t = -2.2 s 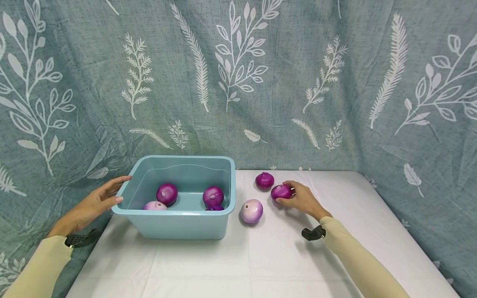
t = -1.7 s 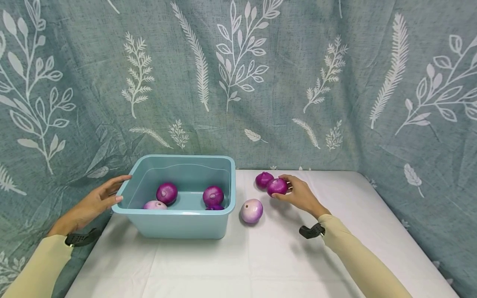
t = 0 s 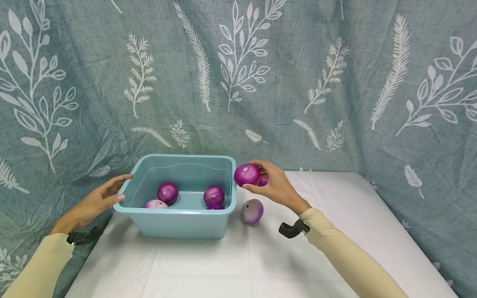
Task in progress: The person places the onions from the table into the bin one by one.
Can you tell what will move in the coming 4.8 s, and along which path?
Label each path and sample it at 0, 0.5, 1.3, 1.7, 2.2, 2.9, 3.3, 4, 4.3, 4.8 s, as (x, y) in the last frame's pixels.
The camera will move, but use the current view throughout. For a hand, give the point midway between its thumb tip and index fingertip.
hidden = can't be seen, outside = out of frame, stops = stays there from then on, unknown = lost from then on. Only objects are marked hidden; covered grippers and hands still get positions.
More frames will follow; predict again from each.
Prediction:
purple onion: (247, 175) (234, 177) (203, 206) stops
pale purple and white onion: (253, 211) (253, 211) (253, 211) (253, 211) (253, 211) (253, 211) (253, 211) (254, 207) (255, 199) (254, 187)
right hand: (251, 175) (238, 177) (233, 184) (252, 184) (261, 199) (258, 206) (258, 207) (259, 204) (261, 197) (260, 185)

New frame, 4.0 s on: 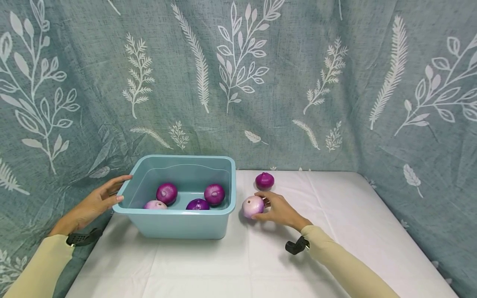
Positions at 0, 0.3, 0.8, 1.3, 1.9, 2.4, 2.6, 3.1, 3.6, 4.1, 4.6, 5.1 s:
pale purple and white onion: (253, 207) (254, 199) (253, 187) (249, 176) (237, 174) (227, 176) (221, 181) (216, 198) stops
right hand: (259, 204) (260, 197) (259, 185) (255, 176) (244, 173) (234, 176) (229, 180) (227, 185) (252, 172) (267, 173) stops

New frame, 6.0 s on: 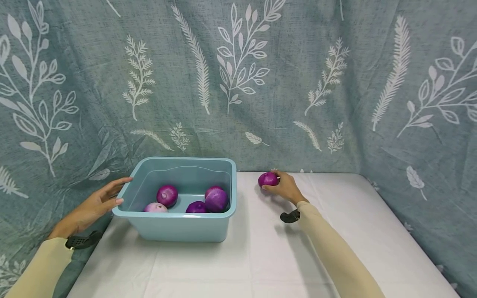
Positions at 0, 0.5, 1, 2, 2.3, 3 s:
purple onion: (268, 180) (268, 180) (266, 179) (249, 175) (241, 174) (217, 183)
right hand: (271, 178) (270, 177) (267, 176) (254, 169) (248, 169) (228, 177)

